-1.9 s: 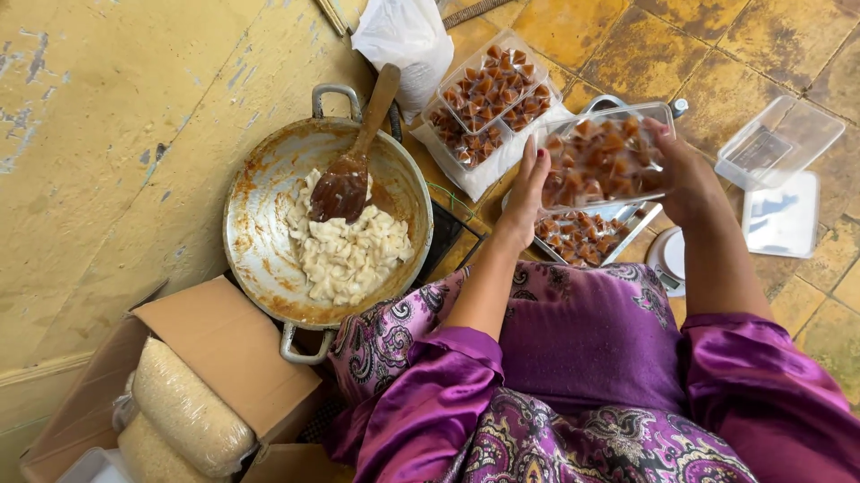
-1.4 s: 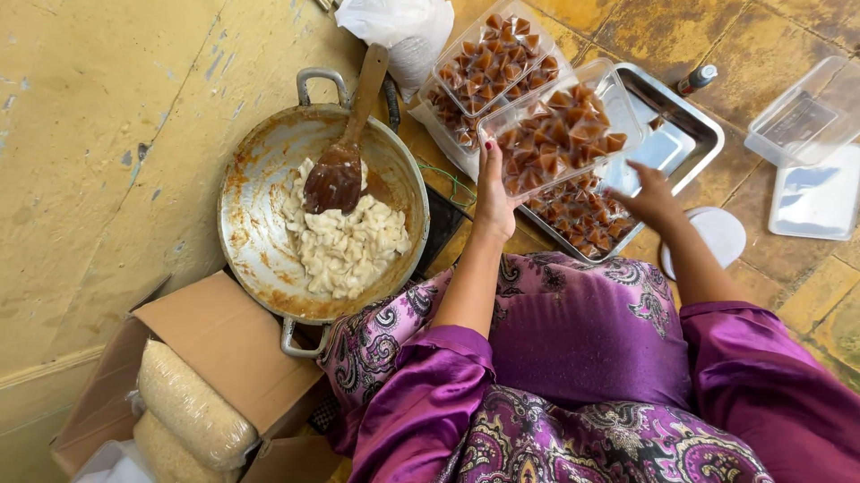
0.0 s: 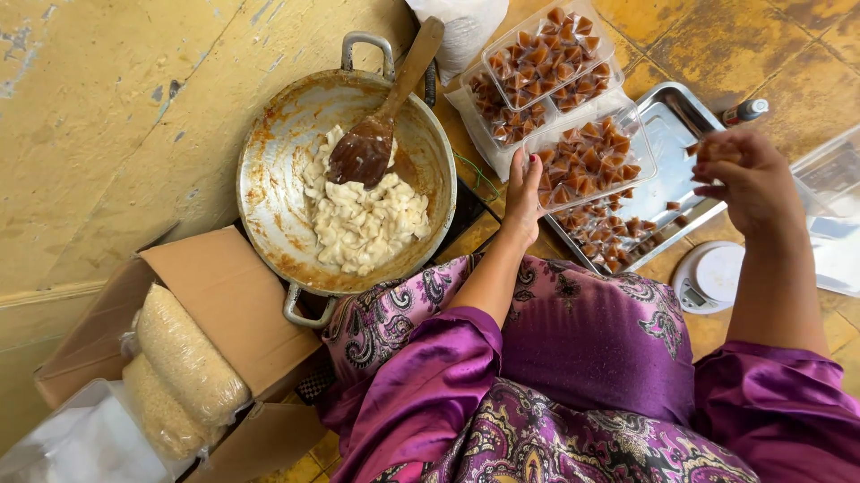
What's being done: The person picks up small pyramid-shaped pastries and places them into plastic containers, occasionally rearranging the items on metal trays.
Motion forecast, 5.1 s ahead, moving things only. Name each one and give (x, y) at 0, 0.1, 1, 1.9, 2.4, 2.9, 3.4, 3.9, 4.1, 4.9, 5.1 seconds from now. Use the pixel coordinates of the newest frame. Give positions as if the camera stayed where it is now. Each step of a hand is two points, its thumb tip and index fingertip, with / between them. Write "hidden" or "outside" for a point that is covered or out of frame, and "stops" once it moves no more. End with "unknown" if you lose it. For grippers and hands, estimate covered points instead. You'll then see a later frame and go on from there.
clear plastic container of pastries: (589, 158) (598, 160) (660, 187) (815, 267) (767, 280) stops
left hand: (536, 156)/(522, 147) (544, 153)/(533, 142) (564, 158)/(595, 138) (648, 236)/(625, 178) (590, 208)/(585, 174) (586, 215)/(584, 176) (599, 218)/(599, 180) (575, 238)/(577, 194) (568, 246)/(566, 200) (555, 238)/(557, 190) (552, 236)/(555, 189)
right hand: (700, 170)/(713, 140) (679, 155)/(682, 133) (739, 165)/(738, 134) (855, 300)/(846, 281) (797, 315)/(796, 299) (797, 303)/(790, 293) (725, 387)/(731, 380) (658, 324)/(651, 316) (641, 284)/(645, 276) (597, 240)/(622, 218) (597, 236)/(613, 217)

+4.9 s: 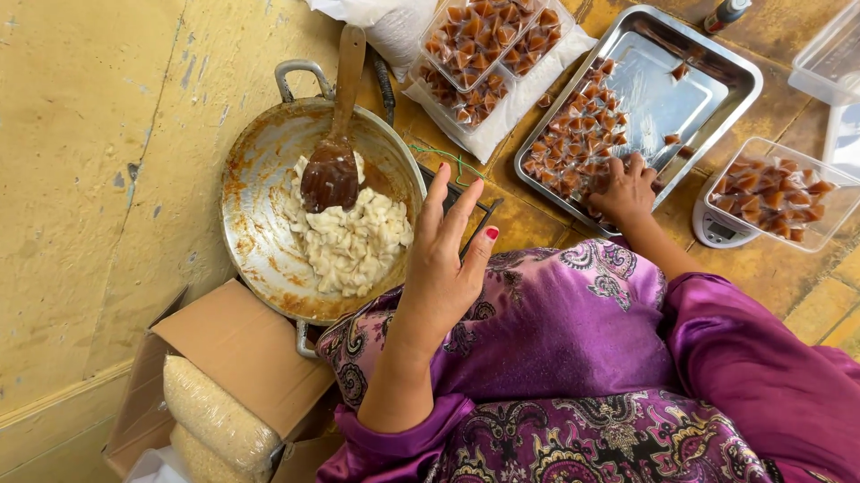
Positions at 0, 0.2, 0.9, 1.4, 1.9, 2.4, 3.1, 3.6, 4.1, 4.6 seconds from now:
handful of brown pyramid pastries: hidden hidden hidden (590, 161) (619, 137) (795, 175) (804, 218) (812, 215) hidden hidden
left hand: (491, 224)/(482, 174) (491, 222)/(481, 173) (487, 227)/(477, 178) (476, 231)/(463, 183) (494, 224)/(481, 178) (545, 206)/(542, 163) (527, 204)/(521, 161) (516, 215)/(509, 170) (510, 235)/(499, 191) (512, 243)/(504, 195)
right hand: (590, 195)/(611, 166) (590, 191)/(602, 167) (562, 179)/(578, 150) (586, 176)/(589, 154) (611, 155)/(613, 133) (779, 166)/(782, 149) (813, 204)/(815, 204) (805, 208)/(810, 198) (646, 195)/(647, 171) (589, 212)/(599, 194)

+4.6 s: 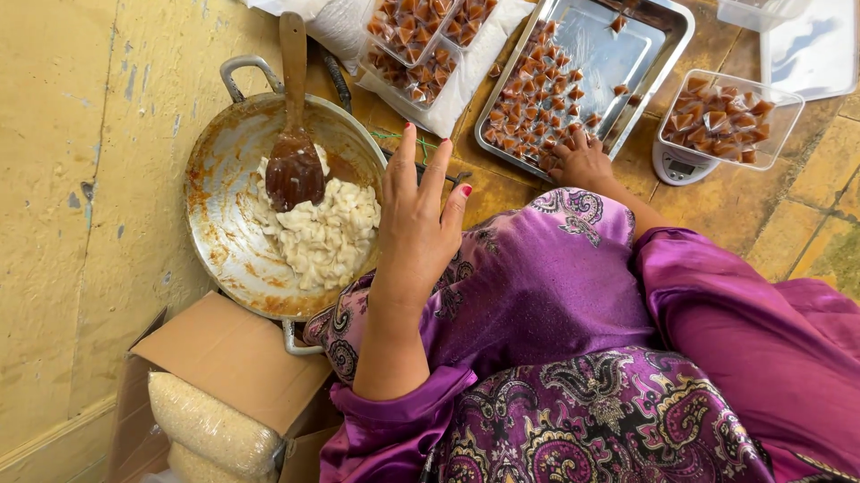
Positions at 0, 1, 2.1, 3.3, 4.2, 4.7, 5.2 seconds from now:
clear plastic container of pastries: (730, 121) (730, 121) (730, 121) (730, 121) (730, 121) (707, 128) (733, 152)
handful of brown pyramid pastries: hidden (566, 125) (702, 121) hidden hidden hidden hidden
left hand: (464, 185)/(448, 139) (456, 184)/(438, 142) (469, 192)/(463, 159) (464, 194)/(458, 163) (466, 196)/(461, 165) (464, 196)/(457, 164) (473, 186)/(473, 167)
right hand: (552, 171)/(558, 152) (551, 122)/(564, 117) (711, 101)/(726, 97) (786, 143)/(787, 149) (644, 114)/(647, 106) (753, 128)/(753, 129) (610, 183)/(610, 181)

